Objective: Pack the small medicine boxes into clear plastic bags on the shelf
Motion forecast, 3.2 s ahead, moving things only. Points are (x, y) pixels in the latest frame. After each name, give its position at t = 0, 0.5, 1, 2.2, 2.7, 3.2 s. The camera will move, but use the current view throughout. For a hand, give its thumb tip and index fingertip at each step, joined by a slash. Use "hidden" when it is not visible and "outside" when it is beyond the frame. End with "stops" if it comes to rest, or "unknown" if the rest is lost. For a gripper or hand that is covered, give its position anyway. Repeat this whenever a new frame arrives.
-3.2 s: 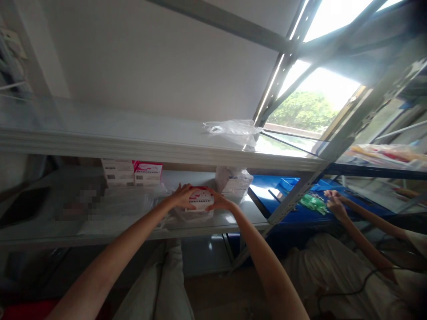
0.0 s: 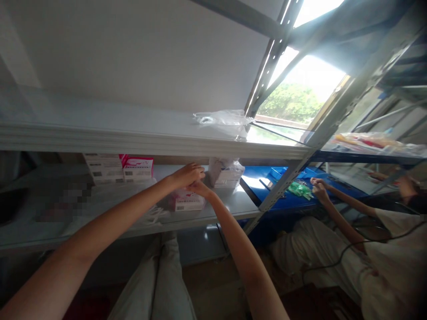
left hand: (200, 178)/(199, 181) (187, 178)/(189, 180) (192, 192)/(192, 182) (190, 185)/(193, 183) (172, 192)/(176, 194) (170, 198)/(174, 199)

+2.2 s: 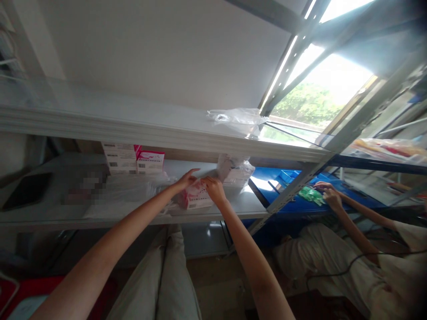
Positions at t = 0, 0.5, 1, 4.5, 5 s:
pink and white medicine boxes: (198, 196) (198, 198) (198, 197) hidden (207, 168)
clear plastic bag: (198, 193) (197, 196) (197, 196) hidden (207, 167)
left hand: (199, 181)/(202, 180) (181, 187)/(185, 189) (180, 193)/(183, 194) unknown
right hand: (205, 185)/(198, 184) (214, 189)/(210, 189) (215, 193)/(215, 195) unknown

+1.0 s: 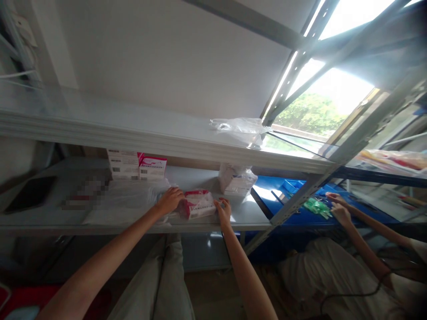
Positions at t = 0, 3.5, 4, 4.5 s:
pink and white medicine boxes: (199, 204) hidden (209, 175) (209, 175)
clear plastic bag: (199, 204) hidden (209, 174) (209, 174)

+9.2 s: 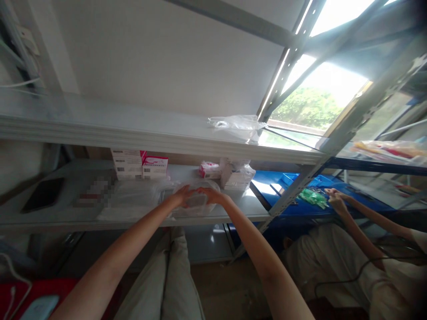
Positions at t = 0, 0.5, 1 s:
left hand: (188, 206)/(195, 194) (182, 211)/(189, 193) (192, 185)/(193, 184)

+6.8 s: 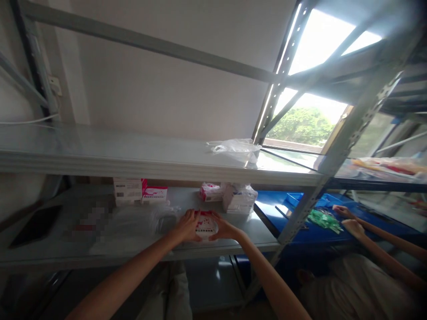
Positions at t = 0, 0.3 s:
right hand: (211, 244)/(205, 214) (212, 221)/(209, 212)

